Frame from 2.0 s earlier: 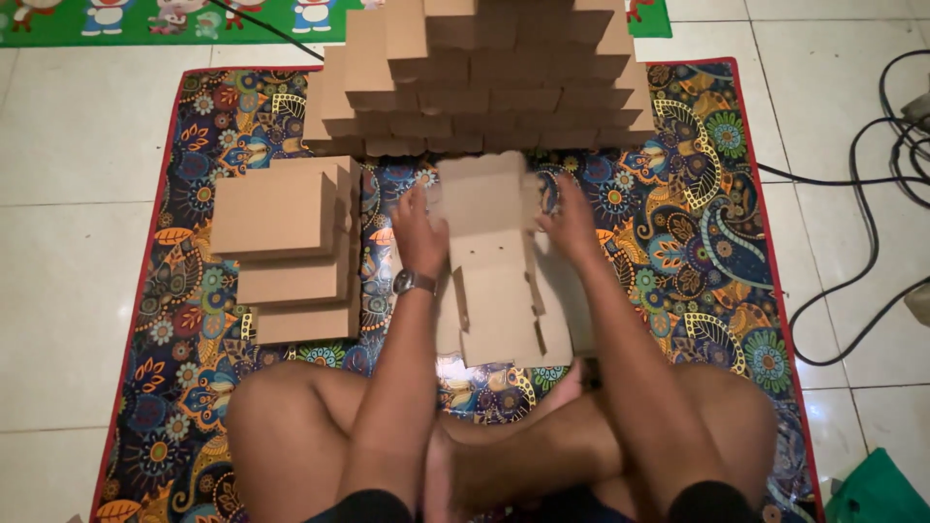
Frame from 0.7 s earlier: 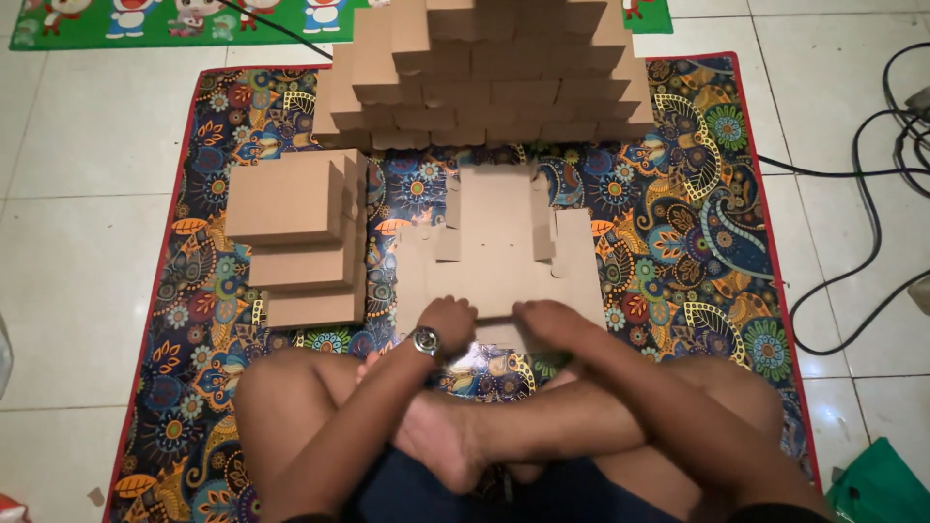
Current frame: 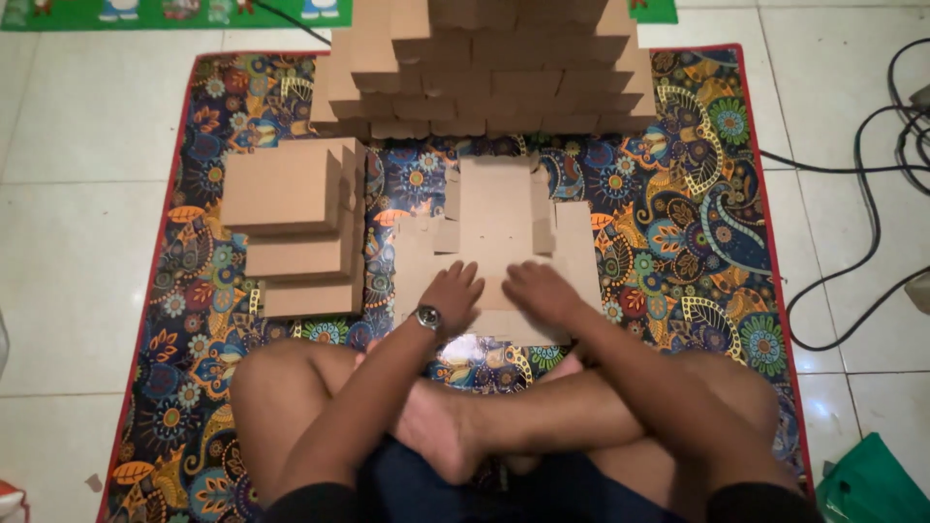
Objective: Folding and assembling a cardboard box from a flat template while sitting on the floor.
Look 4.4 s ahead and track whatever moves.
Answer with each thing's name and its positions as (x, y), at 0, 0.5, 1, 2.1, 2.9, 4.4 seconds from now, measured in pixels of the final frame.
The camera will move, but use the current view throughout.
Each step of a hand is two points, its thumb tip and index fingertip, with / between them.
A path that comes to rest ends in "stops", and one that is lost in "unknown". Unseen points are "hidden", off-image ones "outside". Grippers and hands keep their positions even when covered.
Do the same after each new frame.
flat cardboard box template: (496, 238) (479, 241) (489, 256) (499, 266) (500, 282) (502, 265)
left hand: (470, 306)/(476, 284) (474, 304)/(470, 299) (465, 307)/(465, 299) (477, 302)/(472, 257) (479, 271)/(464, 257) (466, 243)/(466, 240)
right hand: (518, 304)/(510, 282) (512, 291)/(497, 276) (542, 298)/(529, 289) (521, 299)/(521, 251) (525, 274)/(537, 257) (537, 235)/(539, 231)

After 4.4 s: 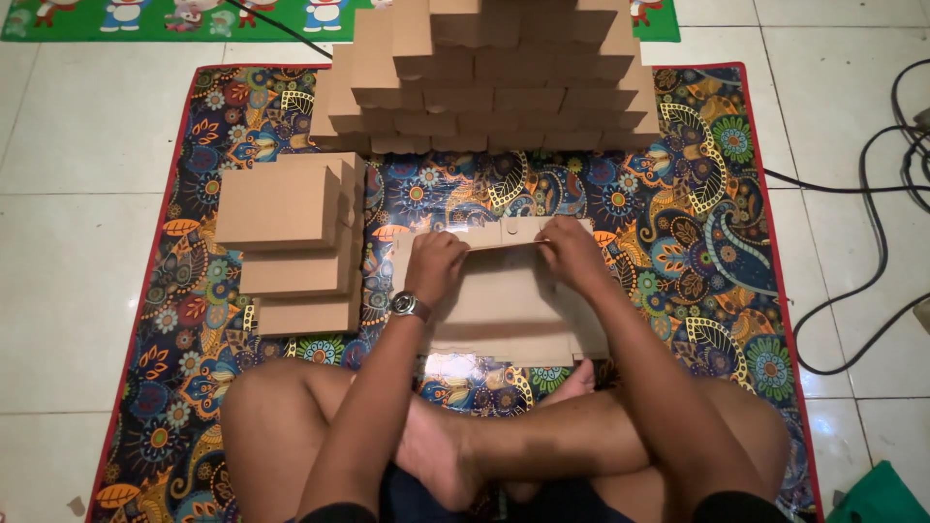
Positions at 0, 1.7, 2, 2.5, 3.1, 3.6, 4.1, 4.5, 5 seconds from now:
flat cardboard box template: (503, 279) (515, 275) (500, 286) (500, 286) (500, 286) (500, 286) (500, 286) (530, 287) (531, 287)
left hand: (467, 256)/(467, 253) (470, 289)/(486, 265) (480, 286)/(486, 251) (174, 361)/(174, 347) (218, 429)/(230, 414) (469, 345)/(497, 399) (560, 438)/(558, 485) (278, 351)/(255, 333) (490, 344)/(491, 340)
right hand: (539, 249)/(540, 245) (574, 264)/(587, 246) (675, 327)/(688, 296) outside/(774, 515) (564, 302)/(587, 297) (724, 506)/(718, 483) (681, 454)/(689, 453) (562, 310)/(566, 274) (581, 235)/(609, 212)

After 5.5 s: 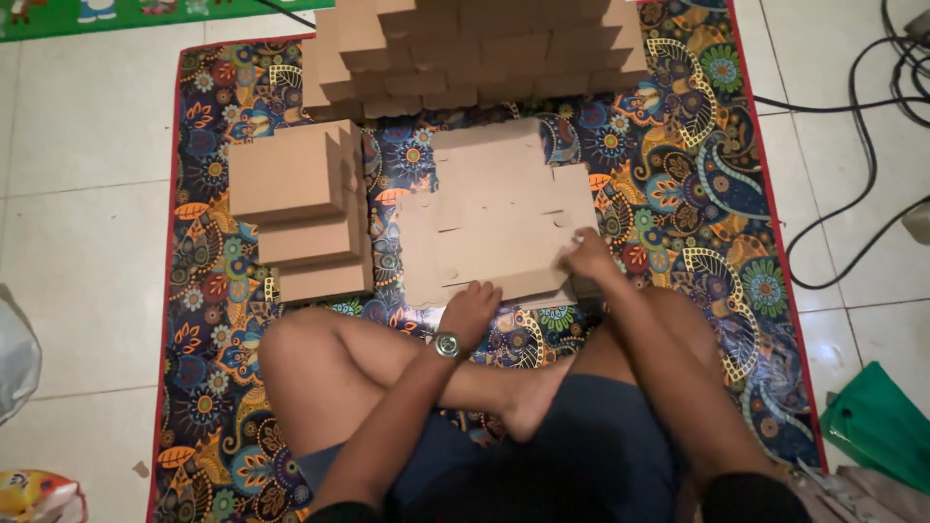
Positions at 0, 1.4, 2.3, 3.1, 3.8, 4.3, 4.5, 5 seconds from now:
left hand: (491, 304)/(498, 290) (517, 315)/(520, 283) (475, 299)/(481, 292) (468, 298)/(462, 291) (475, 276)/(478, 274) (468, 258)/(475, 241) (472, 279)/(477, 280) (493, 306)/(485, 287)
right hand: (558, 255)/(576, 234) (533, 302)/(534, 295) (521, 299)/(495, 277) (513, 302)/(497, 281) (500, 318)/(501, 288) (507, 323)/(503, 287) (507, 322)/(503, 285) (568, 261)/(585, 244)

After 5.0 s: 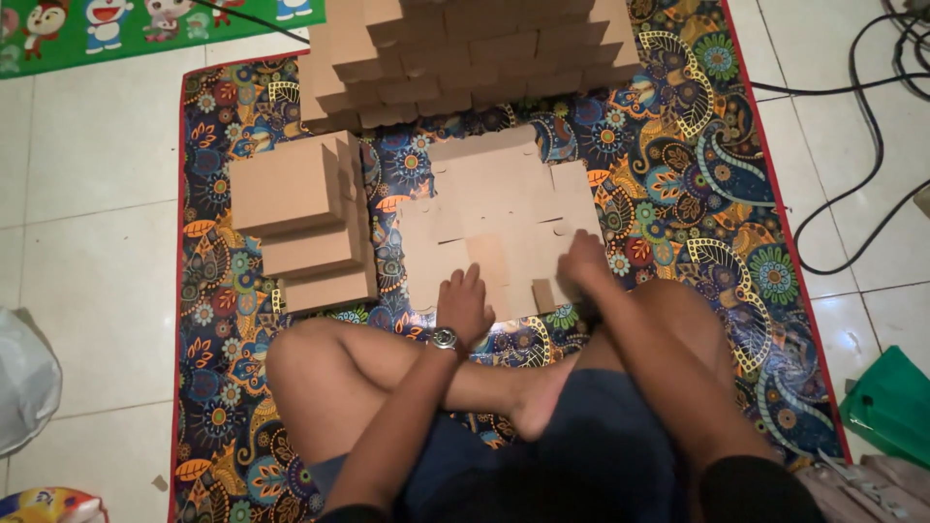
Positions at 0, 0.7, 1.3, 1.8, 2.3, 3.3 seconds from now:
left hand: (489, 309)/(480, 291) (499, 292)/(506, 266) (497, 293)/(507, 269) (509, 309)/(501, 275) (461, 250)/(423, 235) (506, 260)/(503, 243)
right hand: (562, 261)/(578, 243) (535, 261)/(525, 231) (531, 275)/(552, 275) (563, 257)/(578, 242) (534, 282)/(538, 262) (513, 262)/(509, 254)

